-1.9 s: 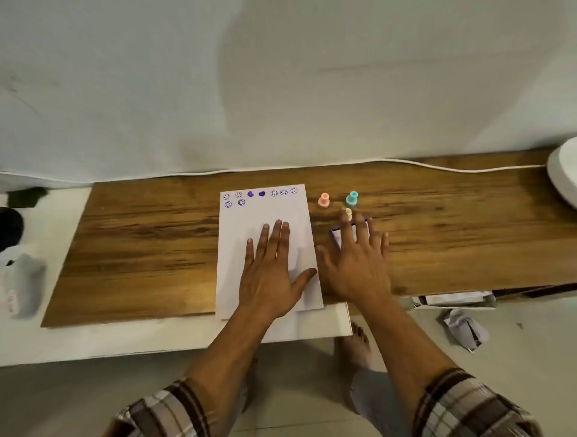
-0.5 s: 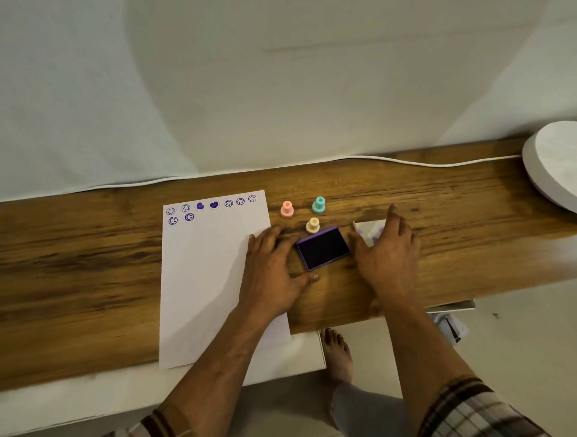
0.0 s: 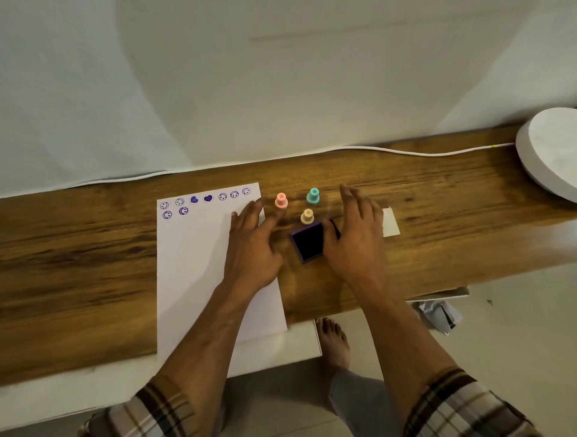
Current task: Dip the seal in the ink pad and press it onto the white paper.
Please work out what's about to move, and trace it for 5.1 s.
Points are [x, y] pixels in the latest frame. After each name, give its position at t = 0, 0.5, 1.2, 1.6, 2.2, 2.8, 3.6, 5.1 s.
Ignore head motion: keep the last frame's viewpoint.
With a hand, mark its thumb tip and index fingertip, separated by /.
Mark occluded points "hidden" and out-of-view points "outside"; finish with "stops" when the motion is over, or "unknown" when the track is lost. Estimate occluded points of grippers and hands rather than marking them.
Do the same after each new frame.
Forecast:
pink stamp: [281, 199] [273, 199] [298, 218] [296, 217] [302, 234] [304, 236] [300, 233] [209, 218]
left hand: [275, 244]/[280, 204] [277, 218]/[274, 199] [295, 226]/[289, 208] [289, 221]/[286, 207] [286, 246]/[286, 228] [285, 248]/[286, 229] [277, 246]/[276, 227] [195, 270]/[193, 252]
right hand: [325, 220]/[346, 186] [323, 219]/[336, 185] [307, 212]/[308, 205] [303, 216]/[305, 206] [305, 231]/[304, 223] [306, 236]/[308, 229] [302, 232]/[305, 224] [205, 216]/[212, 206]

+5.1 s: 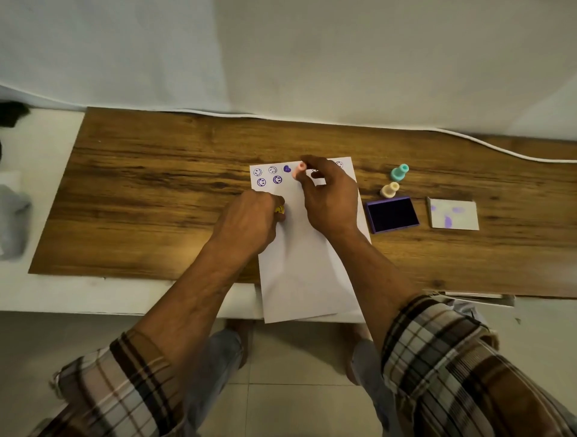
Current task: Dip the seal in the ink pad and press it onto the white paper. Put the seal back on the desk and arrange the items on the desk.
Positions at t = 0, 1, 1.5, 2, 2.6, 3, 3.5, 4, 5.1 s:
pink stamp: [299, 169] [290, 174] [290, 174] [328, 140] [359, 215] [353, 208] [346, 210] [344, 211] [420, 177]
pink stamp cap: hidden hidden hidden hidden [318, 221] [329, 206] [331, 209] [332, 213] hidden
left hand: [274, 216]/[274, 199] [274, 212]/[276, 192] [275, 213]/[275, 194] [277, 197]/[277, 178] [320, 227]/[313, 209] [328, 213]/[323, 197] [332, 215]/[325, 196] [331, 216]/[324, 201] [342, 223]/[340, 203]
right hand: [300, 167]/[305, 159] [294, 177]/[294, 165] [298, 182]/[295, 168] [328, 144]/[335, 136] [361, 218]/[369, 208] [356, 213]/[361, 194] [351, 216]/[356, 197] [349, 217]/[352, 198] [423, 178]/[429, 168]

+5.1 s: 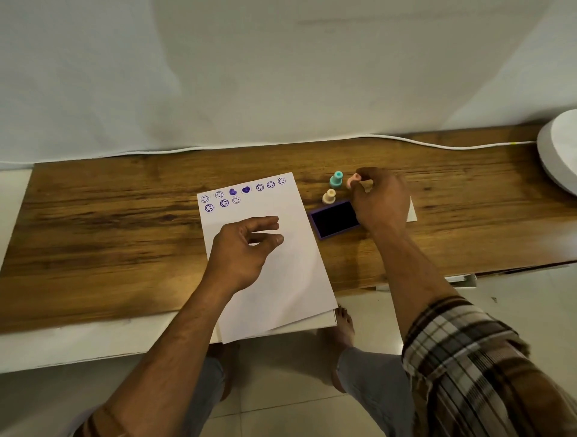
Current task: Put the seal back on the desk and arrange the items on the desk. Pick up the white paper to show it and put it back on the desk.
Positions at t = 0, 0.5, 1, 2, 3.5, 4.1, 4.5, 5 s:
white paper with purple stamp marks: [265, 254] [265, 254] [265, 254] [265, 254] [259, 248] [245, 221] [252, 213] [243, 173]
white ink pad lid with purple smudges: [411, 212] [411, 212] [388, 202] [332, 214] [341, 221] stops
left hand: [280, 235]/[277, 217] [273, 235]/[271, 217] [267, 232]/[265, 215] [253, 228]/[253, 211] [248, 232]/[209, 207] [203, 213]/[197, 204] [201, 219]/[196, 215] [157, 175]/[150, 170]
right hand: [355, 181]/[360, 171] [372, 195]/[401, 174] [360, 200]/[416, 174] [313, 221]/[357, 186] [267, 261]/[277, 224] [285, 212]/[298, 197] [296, 204]/[300, 202] [316, 161]/[320, 158]

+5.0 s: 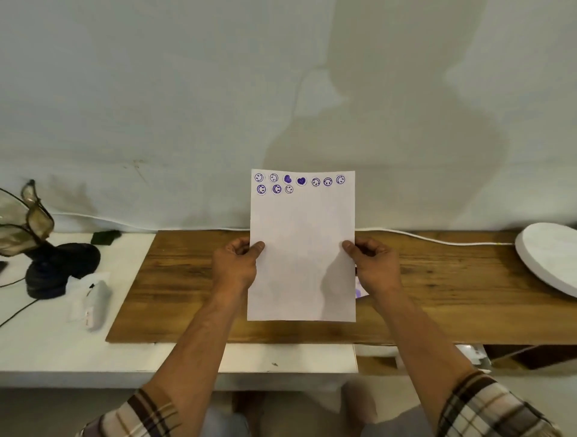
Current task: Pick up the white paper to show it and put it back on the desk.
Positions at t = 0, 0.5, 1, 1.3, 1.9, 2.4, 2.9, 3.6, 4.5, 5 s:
white paper with purple stamp marks: [302, 245] [313, 145] outside outside outside [328, 13] [299, 166] [291, 255] [283, 290] [285, 297]
left hand: [262, 241]/[256, 239] [231, 145]/[222, 135] outside outside outside [139, 20]/outside [201, 163]/[190, 152] [245, 254]/[240, 250] [252, 293]/[241, 280] [253, 301]/[250, 293]
right hand: [345, 241]/[348, 240] [395, 144]/[398, 139] outside outside outside [501, 27]/[503, 13] [399, 151]/[401, 143] [338, 248]/[340, 249] [319, 284]/[323, 284] [317, 298]/[320, 286]

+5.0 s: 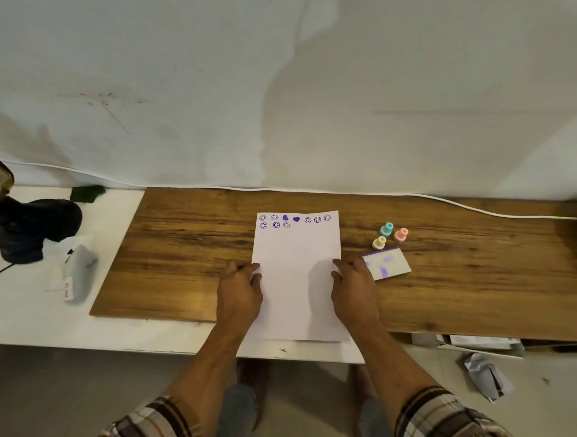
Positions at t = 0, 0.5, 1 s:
left hand: [259, 276]/[255, 266] [259, 278]/[254, 268] [257, 267]/[253, 253]
right hand: [334, 275]/[339, 261] [334, 283]/[337, 263] [320, 243]/[332, 210]

